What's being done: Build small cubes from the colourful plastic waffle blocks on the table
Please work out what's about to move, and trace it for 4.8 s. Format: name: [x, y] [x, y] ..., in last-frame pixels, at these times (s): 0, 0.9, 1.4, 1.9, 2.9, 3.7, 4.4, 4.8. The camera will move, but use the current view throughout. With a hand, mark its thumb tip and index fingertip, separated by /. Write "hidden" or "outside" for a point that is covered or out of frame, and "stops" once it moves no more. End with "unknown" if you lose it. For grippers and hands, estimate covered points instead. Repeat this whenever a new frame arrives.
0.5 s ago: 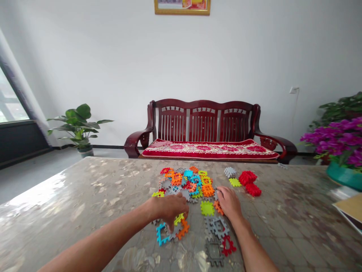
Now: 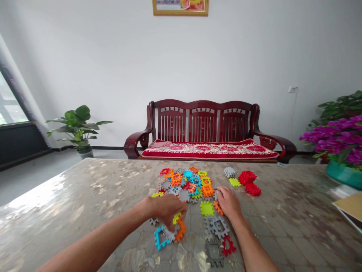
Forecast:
lime round-hole frame block: [167, 212] [167, 212] [167, 212] [167, 212] [167, 212] [173, 207] [166, 225] [162, 229]
lime window block: [176, 218] [167, 176] [152, 183] stops
lime arch-hole block: [157, 196] [157, 196] [160, 197] [159, 196] [168, 172] [167, 175] stops
orange triangle block: [180, 230] [171, 176] [170, 178] [170, 178] hidden hidden hidden hidden
small grey waffle block: [170, 233] [168, 184] [168, 190] [168, 190] [168, 190] hidden hidden hidden
red square frame block: [154, 211] [154, 211] [154, 211] [156, 204] [156, 192] stops
left hand: [173, 234]/[181, 221] [171, 181]/[169, 175] [161, 205]/[165, 188] [152, 214]/[159, 198] [170, 177]/[169, 171] [171, 210]/[173, 204] [165, 223]/[168, 216] [156, 227]/[162, 223]

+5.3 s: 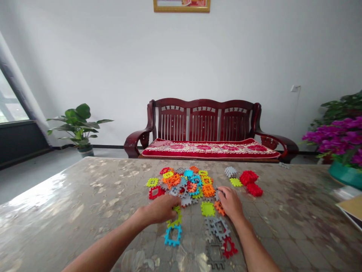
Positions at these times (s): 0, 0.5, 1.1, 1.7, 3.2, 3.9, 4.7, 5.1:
blue square frame block: [173, 235] [175, 234] [183, 201] [184, 193] stops
lime round-hole frame block: [174, 217] [170, 237] [179, 204] hidden [172, 197] stops
grey square frame block: [220, 227] [220, 227] [220, 227] [220, 227] [209, 221] [207, 221] [196, 194] [195, 189]
dark grey square frame block: [215, 252] [215, 252] [215, 252] [215, 252] [211, 229] [211, 232] [198, 196] [199, 210]
lime solid square block: [208, 209] [208, 209] [208, 209] [208, 209] hidden [204, 212] [191, 194] [185, 186]
left hand: [172, 213]/[177, 214] [167, 231]/[177, 225] [175, 201]/[178, 197] [182, 186]/[185, 180] [205, 234]/[211, 210] [203, 238]/[208, 213] [193, 203]/[196, 196] [184, 189]/[185, 176]

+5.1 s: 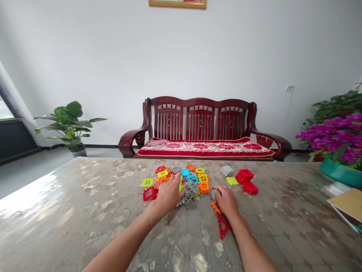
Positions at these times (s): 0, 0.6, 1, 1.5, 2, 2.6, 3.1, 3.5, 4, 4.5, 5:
lime window block: [148, 183] [148, 183] [148, 183] [148, 183] [148, 183] [151, 184] [154, 184] stops
red triangle block: [223, 226] [224, 227] [227, 232] [218, 223] [191, 184] [186, 207] stops
lime solid square block: [181, 186] [196, 208] stops
red square frame block: [150, 193] [150, 193] [150, 193] [150, 193] [150, 193] [150, 193] [158, 197] stops
left hand: [180, 189]/[182, 176] [218, 237]/[219, 232] [223, 234]/[226, 226] [215, 225]/[215, 221] [189, 184]/[189, 188] [153, 175]/[153, 173] [160, 179]/[161, 176] [154, 187]/[153, 183] [156, 186]/[157, 183] stops
right hand: [217, 191]/[213, 188] [218, 190]/[213, 188] [218, 191]/[213, 188] [218, 191]/[213, 188] [218, 191]/[213, 188] [218, 191]/[213, 188] [217, 191]/[213, 188] [216, 190]/[212, 188] [202, 198]/[199, 193] [195, 207]/[195, 209] [202, 196]/[202, 184]

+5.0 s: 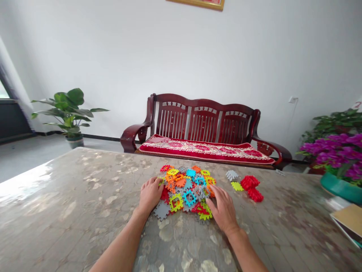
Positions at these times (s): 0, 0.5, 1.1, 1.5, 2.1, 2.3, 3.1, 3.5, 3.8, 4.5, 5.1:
grey square frame block: [200, 193] [201, 193] [200, 195] [200, 196] [199, 198] [199, 199] [201, 206] stops
right hand: [209, 199]/[209, 187] [210, 200]/[208, 187] [206, 201]/[206, 188] [205, 201]/[205, 189] [209, 199]/[207, 194] [210, 197]/[206, 193] [203, 177]/[200, 176] [198, 179]/[197, 173] [209, 177]/[205, 173] [200, 182]/[198, 185] [220, 177]/[217, 178]

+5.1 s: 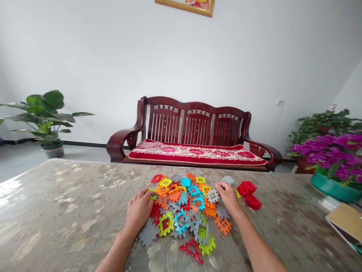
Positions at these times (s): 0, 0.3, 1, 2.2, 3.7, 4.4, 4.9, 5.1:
grey solid square block: [213, 196] [219, 199] [221, 201] [226, 209] [227, 198] [227, 199] [232, 185] [232, 182]
right hand: [217, 185]/[213, 186] [222, 192]/[219, 190] [219, 200]/[221, 191] [228, 211]/[223, 204] [231, 202]/[229, 191] [228, 205]/[228, 193] [230, 190]/[236, 183] [231, 185]/[235, 180]

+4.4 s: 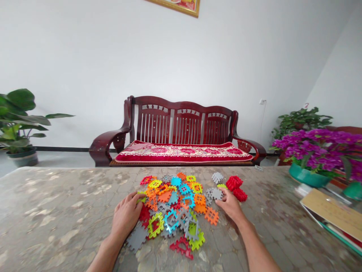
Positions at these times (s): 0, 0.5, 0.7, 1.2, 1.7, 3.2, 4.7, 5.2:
grey solid square block: [217, 194] [220, 181] [221, 178] [221, 177] [219, 176] stops
lime square frame block: [191, 178] [191, 178] [191, 178] [191, 178] [191, 178] [191, 178] [190, 178] [199, 180]
right hand: [217, 200]/[218, 188] [219, 185]/[224, 179] [219, 181]/[224, 176] [219, 179]/[225, 175] [218, 176]/[224, 174] [221, 182]/[224, 173] [191, 179]/[194, 173] [203, 183]/[201, 179]

